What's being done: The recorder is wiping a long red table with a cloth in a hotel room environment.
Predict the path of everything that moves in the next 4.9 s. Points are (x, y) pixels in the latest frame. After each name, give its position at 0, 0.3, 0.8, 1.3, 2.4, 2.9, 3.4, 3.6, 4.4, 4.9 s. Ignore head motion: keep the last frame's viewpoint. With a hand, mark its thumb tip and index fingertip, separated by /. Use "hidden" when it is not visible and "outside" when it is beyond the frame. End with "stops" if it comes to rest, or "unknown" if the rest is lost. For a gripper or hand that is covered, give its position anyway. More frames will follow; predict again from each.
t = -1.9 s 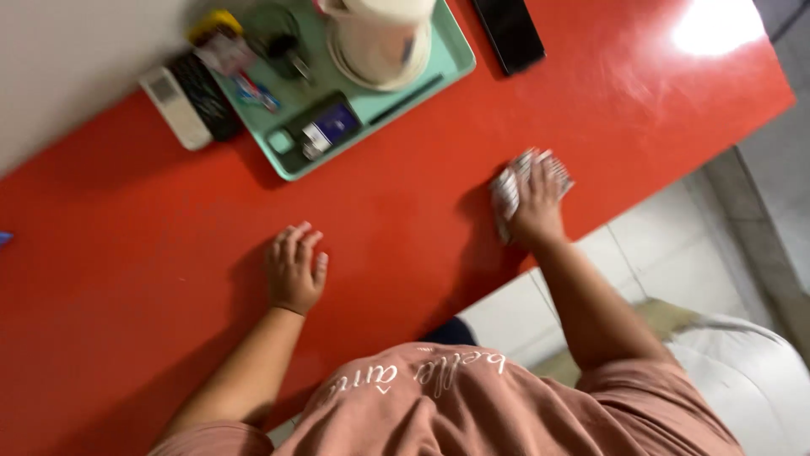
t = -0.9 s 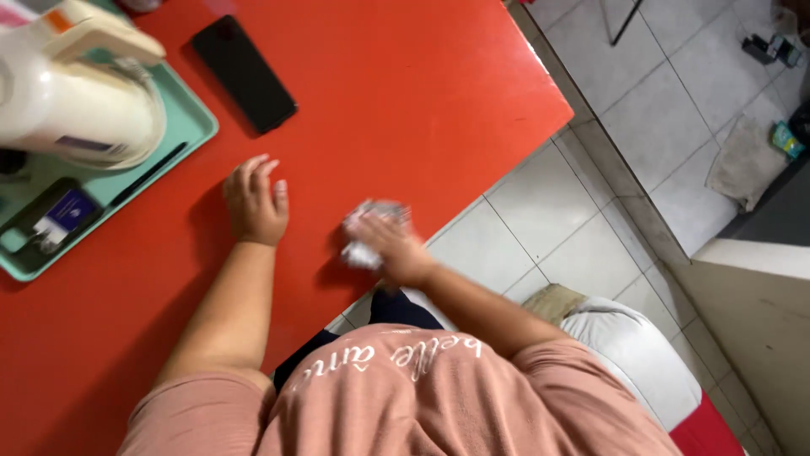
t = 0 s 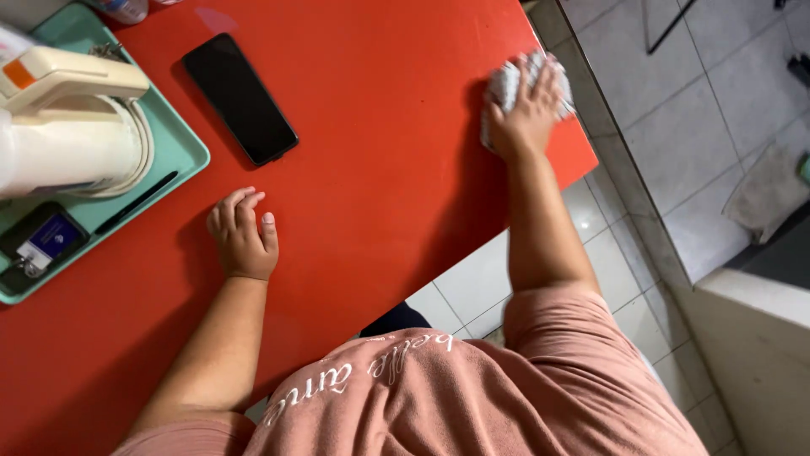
white checked cloth: (525, 95) (463, 147) (386, 151) (345, 169) (372, 218) (392, 229) (485, 192) (427, 213) (568, 179) (439, 251)
black smartphone: (239, 99) (239, 99) (239, 99) (239, 99) (239, 99) (239, 99) (238, 81) (345, 159) stops
left hand: (266, 211)/(259, 194) (261, 215)/(253, 198) (251, 224)/(245, 206) (250, 241)/(236, 220) (108, 380)/(97, 355) (281, 190)/(262, 163) (307, 166)/(287, 133) (312, 179)/(300, 153) (356, 242)/(347, 226) (357, 244)/(349, 229)
right hand: (490, 100)/(524, 56) (444, 174)/(438, 124) (381, 195)/(356, 147) (337, 211)/(315, 157) (356, 245)/(346, 195) (383, 268)/(366, 219) (458, 205)/(469, 163) (417, 256)/(404, 203) (551, 209)/(552, 159) (442, 295)/(415, 255)

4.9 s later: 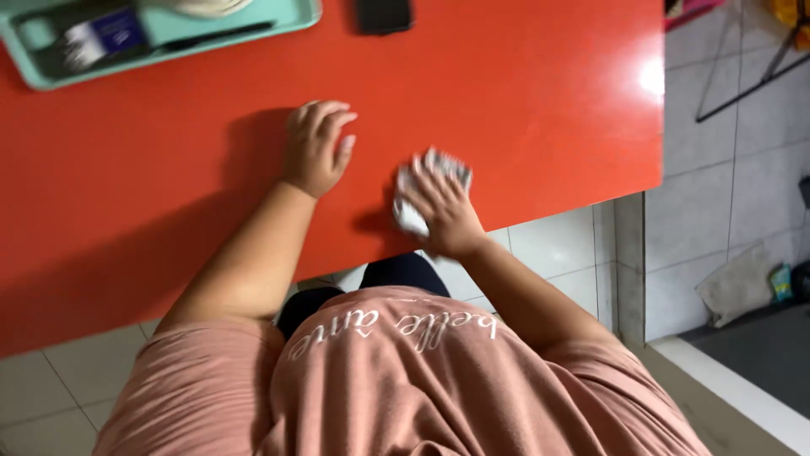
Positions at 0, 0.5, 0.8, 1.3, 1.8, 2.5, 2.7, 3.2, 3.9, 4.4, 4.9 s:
white checked cloth: (429, 191) (323, 142) (326, 197) (201, 255) (164, 138) (193, 155) (125, 224) (118, 246) (87, 246) (54, 225) (38, 281)
left hand: (352, 135)/(350, 115) (153, 381)/(141, 368) outside (85, 427)/(73, 413) (16, 403)/outside outside outside outside outside outside outside
right hand: (413, 237)/(404, 184) (318, 169)/(292, 120) (320, 229)/(296, 188) (200, 298)/(168, 263) (147, 170)/(123, 125) (177, 183)/(160, 142) (119, 251)/(106, 203) (99, 274)/(91, 229) (82, 279)/(59, 249) (47, 258)/(21, 220) (36, 317)/(15, 280)

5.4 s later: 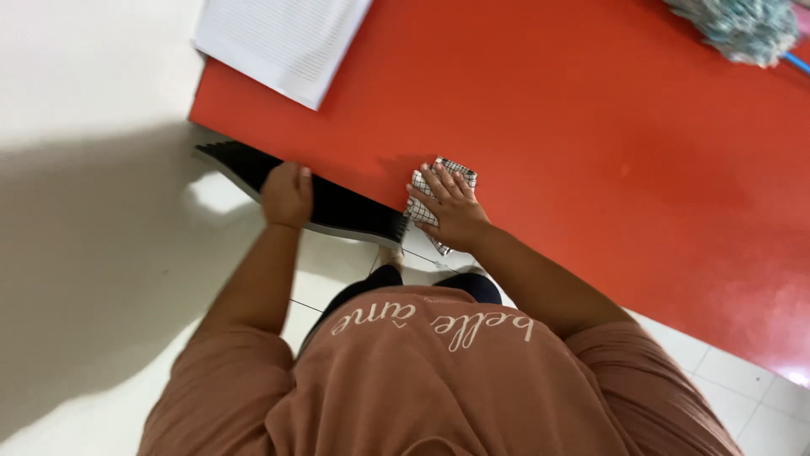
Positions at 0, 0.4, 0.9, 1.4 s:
white checked cloth: (440, 198) (293, 144) (484, 208) (438, 192)
left hand: (306, 167)/(304, 164) (299, 188)/(285, 177) (310, 188)/(296, 172) (335, 176)/(319, 155)
right hand: (414, 223)/(411, 187) (287, 184)/(257, 146) (450, 219)/(466, 183) (406, 213)/(418, 166)

